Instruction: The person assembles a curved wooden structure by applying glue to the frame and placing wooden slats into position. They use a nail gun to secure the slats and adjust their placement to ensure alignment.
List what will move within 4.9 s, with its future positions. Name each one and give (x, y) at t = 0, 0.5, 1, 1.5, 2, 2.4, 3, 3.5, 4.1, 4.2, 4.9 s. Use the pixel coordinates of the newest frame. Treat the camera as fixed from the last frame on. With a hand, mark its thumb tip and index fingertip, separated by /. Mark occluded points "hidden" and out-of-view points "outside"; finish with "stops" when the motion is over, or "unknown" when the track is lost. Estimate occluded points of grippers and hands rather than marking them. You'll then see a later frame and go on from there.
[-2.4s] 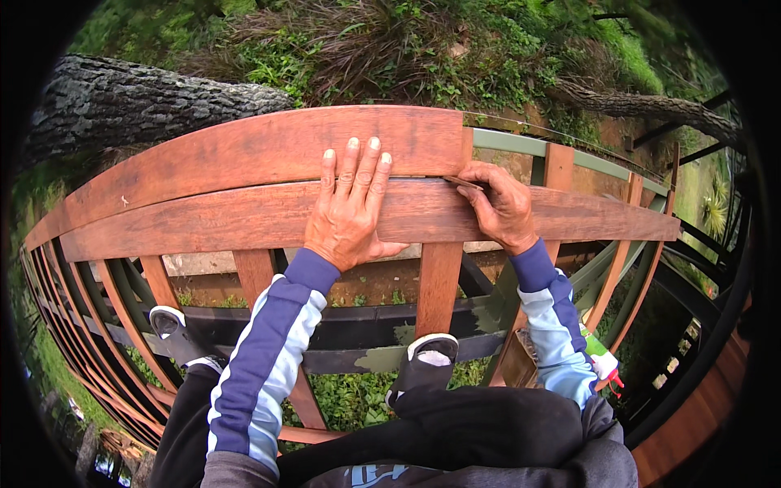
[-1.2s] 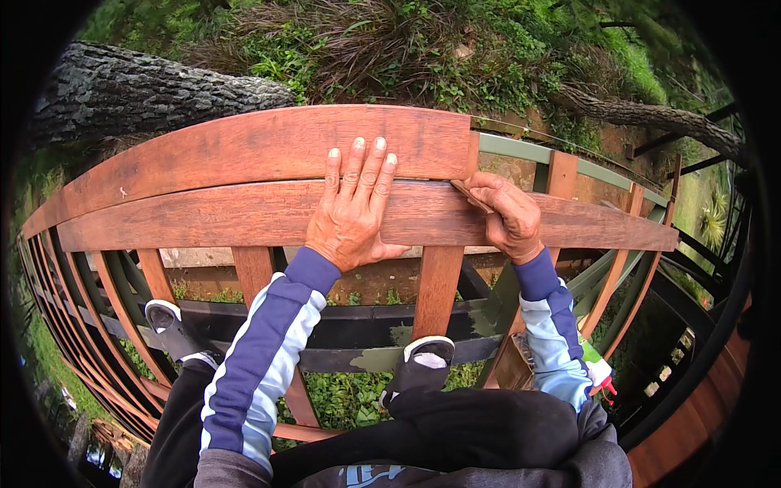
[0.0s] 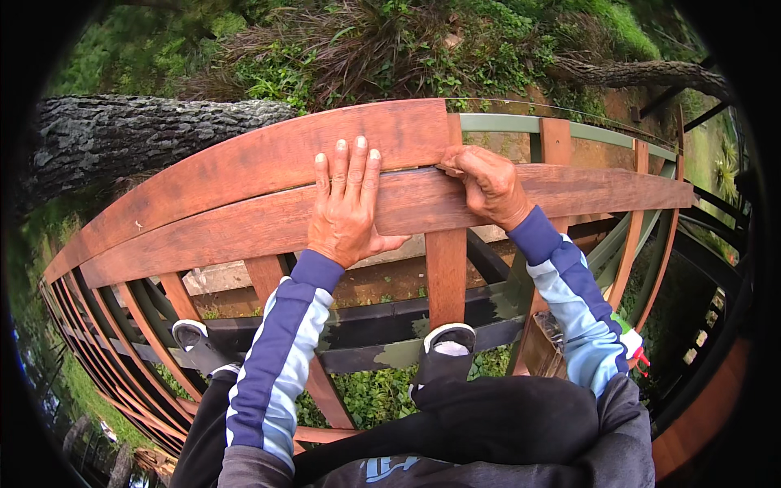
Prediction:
small thin wooden spacer: (449, 170) (446, 173) (446, 173) (446, 173) (446, 173) (446, 173) (439, 171) (445, 168) (443, 166) (443, 166) (432, 166)
right hand: (465, 172)/(455, 168) (461, 194)/(476, 153) (446, 217)/(466, 167) (448, 209)/(464, 169) (452, 192)/(453, 154) (473, 209)/(481, 178) (441, 176)/(437, 159) (473, 168)/(471, 160) (474, 176)/(467, 166) (472, 174)/(465, 164) (464, 173)/(461, 169)

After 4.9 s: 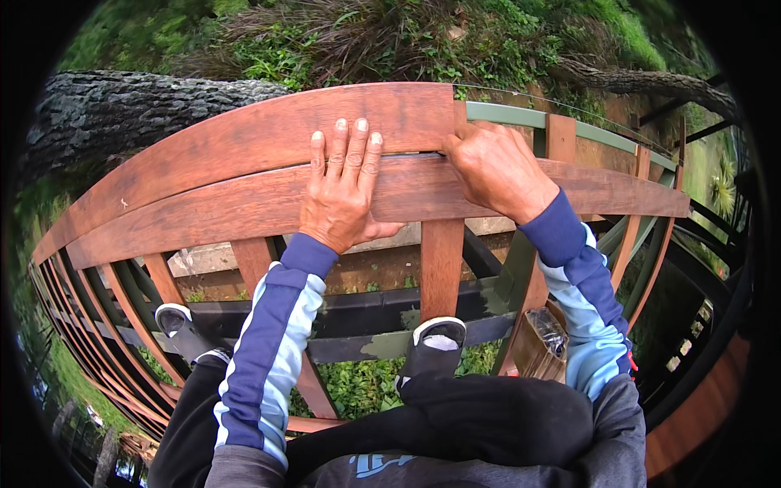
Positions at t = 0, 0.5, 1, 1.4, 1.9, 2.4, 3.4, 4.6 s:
small thin wooden spacer: (434, 152) (455, 156) (455, 156) (455, 156) hidden hidden hidden hidden
long reddish-brown wooden slat: (317, 198) (319, 198) (316, 200) (317, 195) (310, 179) (288, 187) (274, 169) (272, 184)
left hand: (397, 222)/(375, 135) (398, 218)/(373, 135) (398, 222)/(373, 138) (403, 224)/(380, 136) (410, 219)/(390, 128) (308, 231)/(273, 145) (329, 221)/(297, 131) (307, 232)/(280, 143)
right hand: (467, 163)/(464, 159) (483, 191)/(499, 157) (440, 196)/(462, 156) (454, 224)/(478, 144) (461, 202)/(469, 131) (460, 205)/(474, 135) (501, 144)/(485, 134) (485, 152)/(476, 145)

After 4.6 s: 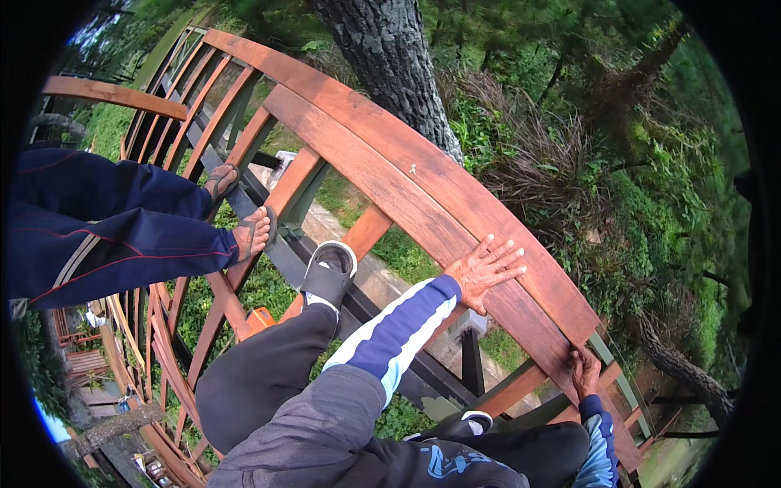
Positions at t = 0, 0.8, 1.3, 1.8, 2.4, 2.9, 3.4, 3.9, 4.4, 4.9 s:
long reddish-brown wooden slat: (470, 261) (458, 259) (463, 263) (479, 279) (459, 265) stops
left hand: (477, 314)/(523, 268) (474, 309)/(519, 265) (479, 313)/(523, 268) (465, 285)/(509, 250) (401, 291)/(413, 248) (259, 356)/(253, 336) (297, 209)/(284, 191) (312, 201)/(296, 187) (314, 207)/(299, 192) (313, 209)/(300, 195)
right hand: (575, 353)/(574, 347) (611, 335)/(605, 338) (510, 296)/(521, 283) (463, 292)/(474, 288) (445, 370)/(446, 364) (463, 275)/(503, 243) (456, 250)/(494, 208) (461, 257)/(502, 215) (468, 268)/(507, 226) (467, 270)/(507, 230)

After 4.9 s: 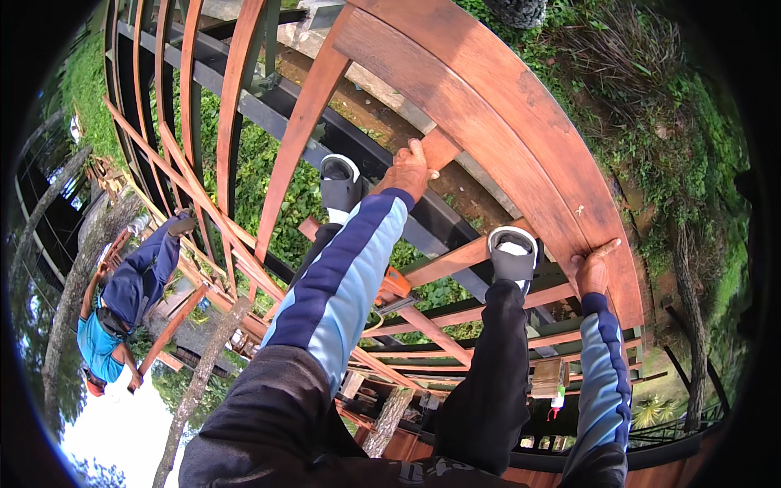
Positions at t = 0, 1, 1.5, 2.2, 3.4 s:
long reddish-brown wooden slat: (566, 250) (566, 250) (575, 243) (527, 124) (521, 113)
left hand: (435, 171)/(414, 151) (437, 136)/(418, 126) (417, 46)/(414, 38) stops
right hand: (578, 257)/(621, 245) (592, 268)/(633, 251) (617, 229)/(624, 218) outside outside

